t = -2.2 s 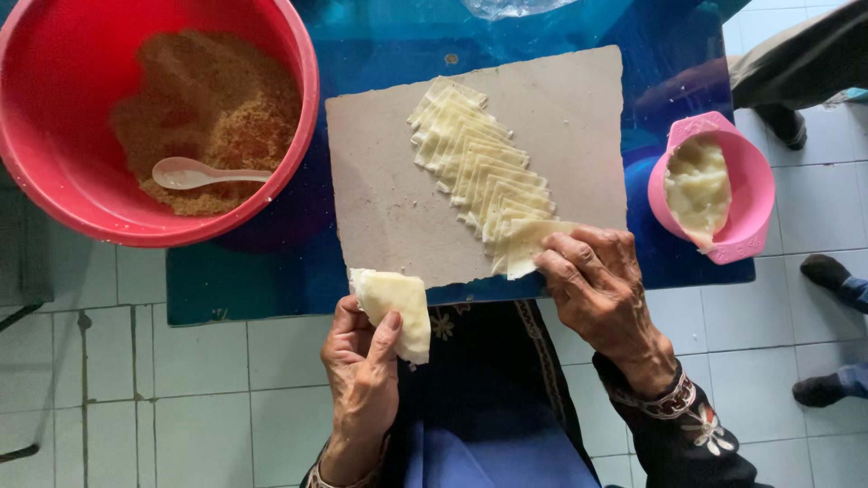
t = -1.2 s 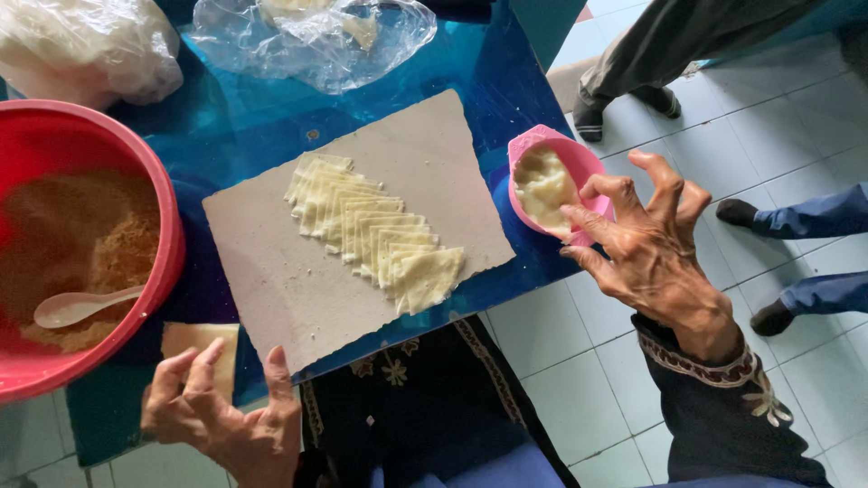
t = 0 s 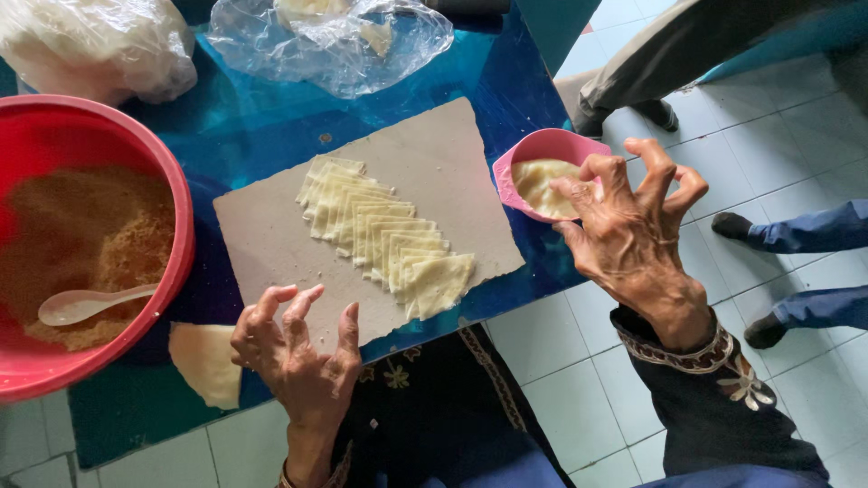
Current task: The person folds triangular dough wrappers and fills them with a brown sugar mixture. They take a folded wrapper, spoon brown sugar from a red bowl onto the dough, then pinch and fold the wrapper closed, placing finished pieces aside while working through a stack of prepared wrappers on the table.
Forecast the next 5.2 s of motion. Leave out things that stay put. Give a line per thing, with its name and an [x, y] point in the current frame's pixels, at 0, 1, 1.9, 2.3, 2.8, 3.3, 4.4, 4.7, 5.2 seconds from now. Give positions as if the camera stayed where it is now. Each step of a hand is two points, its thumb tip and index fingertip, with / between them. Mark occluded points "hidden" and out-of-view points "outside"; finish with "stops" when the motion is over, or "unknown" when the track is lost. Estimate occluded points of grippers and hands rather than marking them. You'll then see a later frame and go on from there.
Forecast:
left hand: [354, 312]/[316, 292] [383, 310]/[328, 283] [413, 287]/[381, 253] [403, 291]/[384, 281] [406, 292]/[371, 253] stops
right hand: [557, 225]/[557, 195] [558, 231]/[567, 211] [413, 262]/[410, 211] [387, 238]/[386, 175] [370, 221]/[370, 160] [357, 201]/[357, 139] [354, 204]/[358, 136] [345, 187]/[348, 115] [327, 152]/[339, 99]

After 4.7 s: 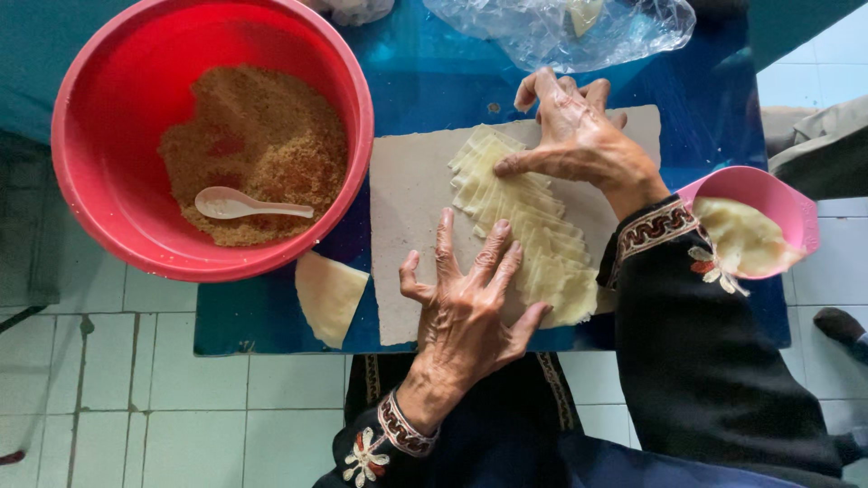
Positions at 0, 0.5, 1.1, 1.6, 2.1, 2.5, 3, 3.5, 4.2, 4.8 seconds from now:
left hand: [539, 309]/[514, 247] [537, 313]/[515, 251] [554, 315]/[518, 248] [554, 314]/[520, 247] [553, 314]/[521, 247] [553, 315]/[519, 247] [542, 296]/[518, 240] [526, 241]/[493, 174] [521, 242]/[489, 178] [520, 242]/[490, 168]
right hand: [500, 178]/[526, 104] [491, 136]/[521, 84] [571, 299]/[593, 225] [558, 287]/[580, 207] [538, 239]/[559, 162] [522, 202]/[549, 125] [507, 161]/[535, 98] [516, 145]/[533, 101] [504, 133]/[501, 141] [495, 171]/[512, 146]

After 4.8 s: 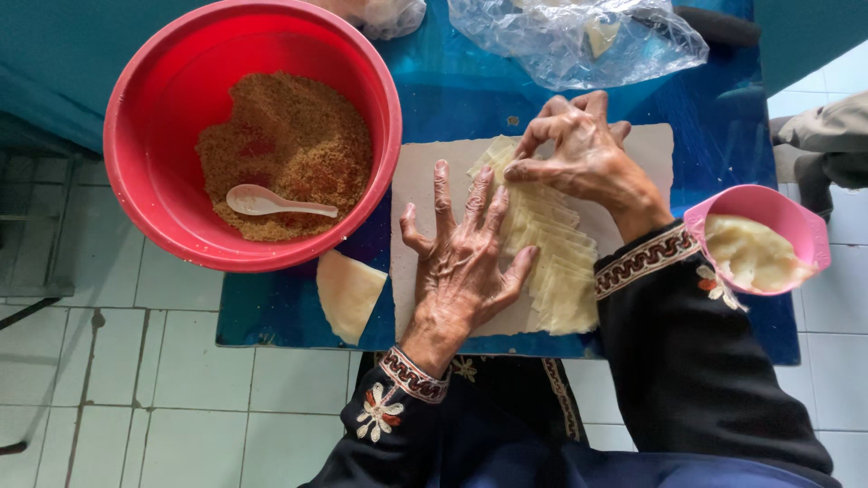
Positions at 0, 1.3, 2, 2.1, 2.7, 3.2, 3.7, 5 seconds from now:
right hand: [507, 185]/[524, 162] [514, 143]/[541, 97] [419, 461]/[390, 426] [422, 469]/[388, 438] [786, 341]/[785, 286] [726, 304]/[738, 281] [718, 298]/[735, 284] [533, 248]/[552, 215]

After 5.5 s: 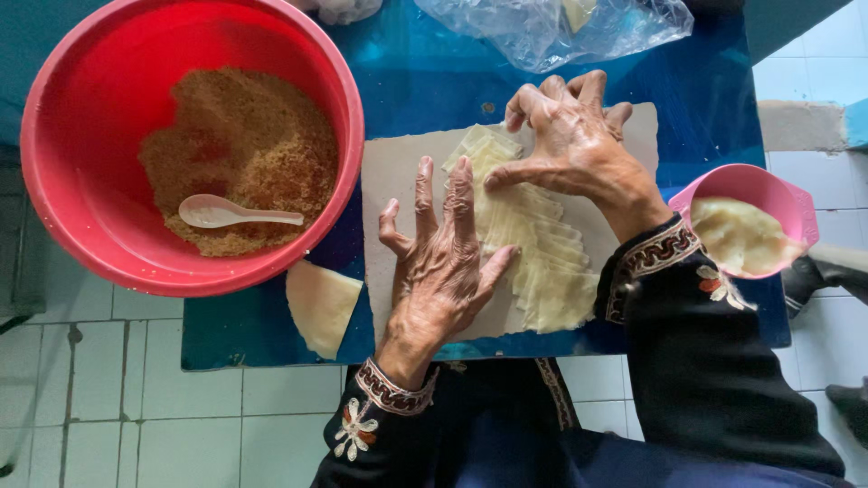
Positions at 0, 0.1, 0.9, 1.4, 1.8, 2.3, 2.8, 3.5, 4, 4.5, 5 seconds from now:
left hand: [510, 255]/[464, 167] [511, 254]/[477, 190] [508, 251]/[476, 180] [510, 253]/[478, 184] [510, 255]/[478, 184] [549, 302]/[483, 179] [547, 308]/[486, 178] [544, 305]/[479, 174] stops
right hand: [487, 192]/[514, 130] [481, 177]/[510, 116] [484, 173]/[508, 155] [529, 184]/[541, 161] [493, 165]/[506, 133] [573, 253]/[560, 245] [544, 261]/[569, 216] [526, 244]/[541, 164] [478, 149]/[500, 81] [517, 151]/[495, 146] [515, 144]/[514, 131]

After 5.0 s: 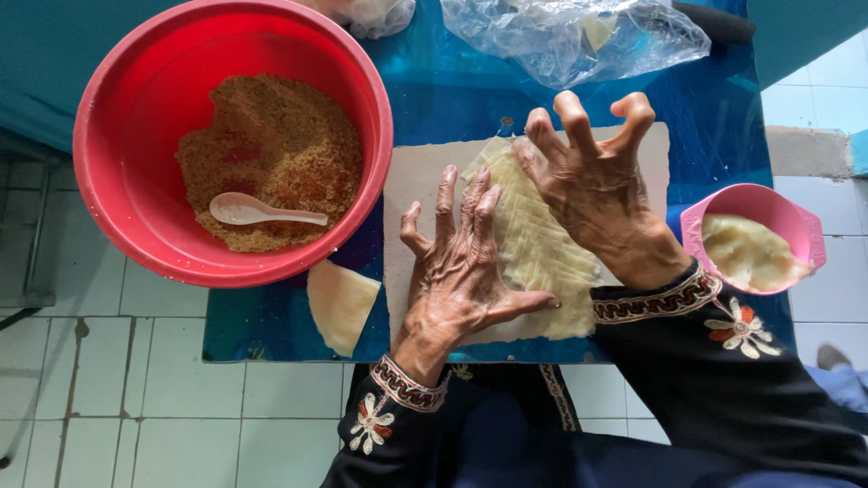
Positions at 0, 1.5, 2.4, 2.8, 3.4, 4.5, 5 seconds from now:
right hand: [531, 156]/[530, 144] [585, 190]/[552, 185] [575, 275]/[530, 183] [584, 197]/[547, 150] [623, 292]/[581, 256] [586, 188]/[533, 168] [562, 147]/[511, 132]

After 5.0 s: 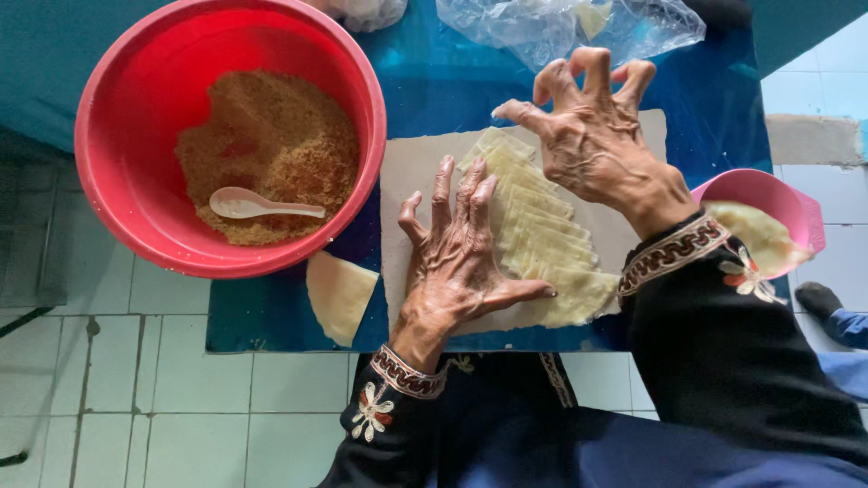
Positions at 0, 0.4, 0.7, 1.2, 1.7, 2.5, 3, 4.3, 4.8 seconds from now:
left hand: [551, 297]/[488, 175] [551, 298]/[489, 176] [552, 296]/[489, 174] [554, 297]/[490, 176] [555, 298]/[492, 185] [554, 297]/[490, 193] [557, 300]/[492, 190] [547, 298]/[501, 194] [410, 316]/[350, 286]
right hand: [556, 134]/[504, 121] [531, 154]/[488, 139] [540, 128]/[514, 113] [536, 136]/[503, 128] [575, 194]/[521, 182] [604, 151]/[546, 132] [573, 213]/[523, 198] [629, 422]/[624, 389] [532, 428]/[509, 414]

